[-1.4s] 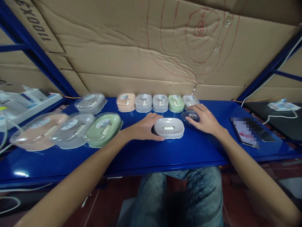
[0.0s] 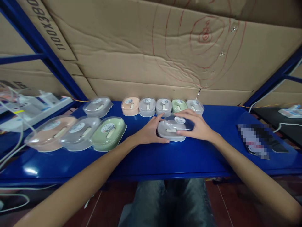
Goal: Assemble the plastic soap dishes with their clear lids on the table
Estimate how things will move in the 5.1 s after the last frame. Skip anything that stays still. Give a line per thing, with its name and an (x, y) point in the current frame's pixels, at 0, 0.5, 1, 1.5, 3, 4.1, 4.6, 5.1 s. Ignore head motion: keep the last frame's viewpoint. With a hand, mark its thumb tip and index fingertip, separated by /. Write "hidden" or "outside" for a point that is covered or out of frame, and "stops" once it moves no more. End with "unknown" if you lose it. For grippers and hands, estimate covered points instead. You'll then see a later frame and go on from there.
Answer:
pale gray soap dish base: (171, 131) (170, 130) (171, 131) (172, 132) (112, 99) hidden hidden (112, 108)
clear soap dish lid with sticker: (179, 124) (171, 127) (171, 128) (172, 128) (112, 96) hidden hidden (113, 105)
left hand: (169, 143)/(166, 113) (170, 143)/(169, 119) (170, 143)/(172, 116) (170, 143)/(173, 118) (121, 102)/(101, 94) unknown
right hand: (177, 133)/(174, 116) (169, 139)/(165, 120) (169, 138)/(166, 121) (177, 117)/(174, 118) (185, 109)/(176, 118) (182, 110)/(175, 120) stops

